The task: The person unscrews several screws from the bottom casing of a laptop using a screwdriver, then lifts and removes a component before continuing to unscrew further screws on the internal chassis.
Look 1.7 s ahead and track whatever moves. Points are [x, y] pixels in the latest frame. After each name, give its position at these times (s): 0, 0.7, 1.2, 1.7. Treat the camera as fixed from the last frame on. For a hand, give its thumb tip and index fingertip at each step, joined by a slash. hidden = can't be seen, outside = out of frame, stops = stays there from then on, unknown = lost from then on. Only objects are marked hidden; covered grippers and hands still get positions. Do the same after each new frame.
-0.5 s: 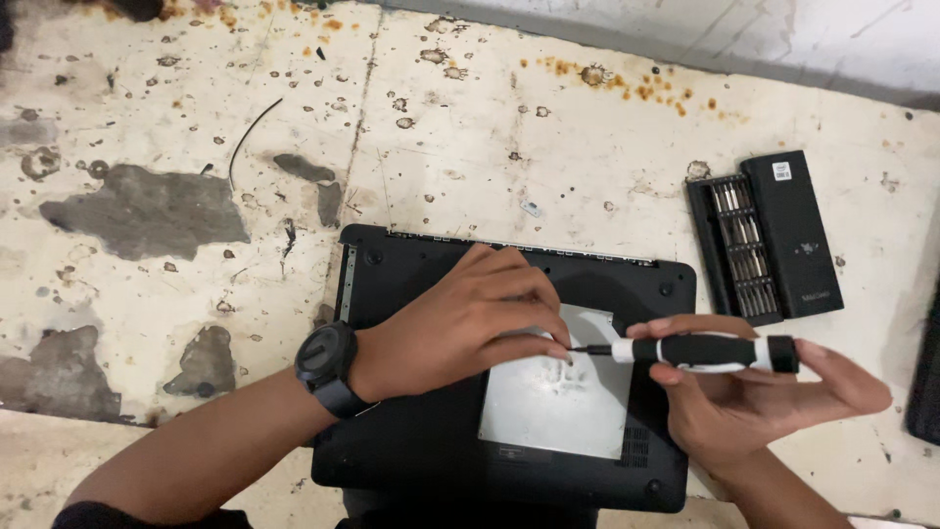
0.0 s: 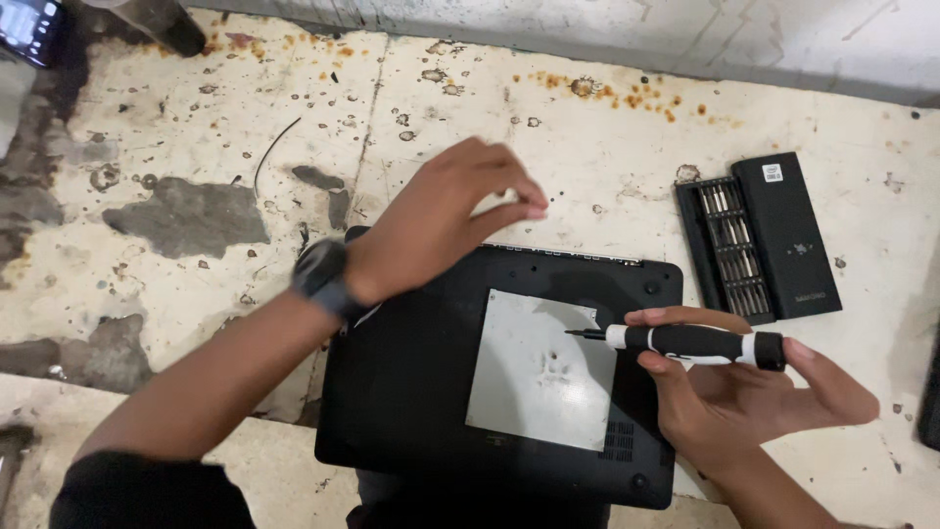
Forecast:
black and white screwdriver: [690, 342] [749, 317] [519, 270] [507, 256]
left hand: [540, 218]/[538, 214] [508, 208]/[522, 195] [470, 340]/[482, 284] [473, 342]/[484, 284]
right hand: [657, 326]/[780, 361] [728, 301]/[840, 334] [515, 272]/[552, 261] [504, 260]/[526, 241]

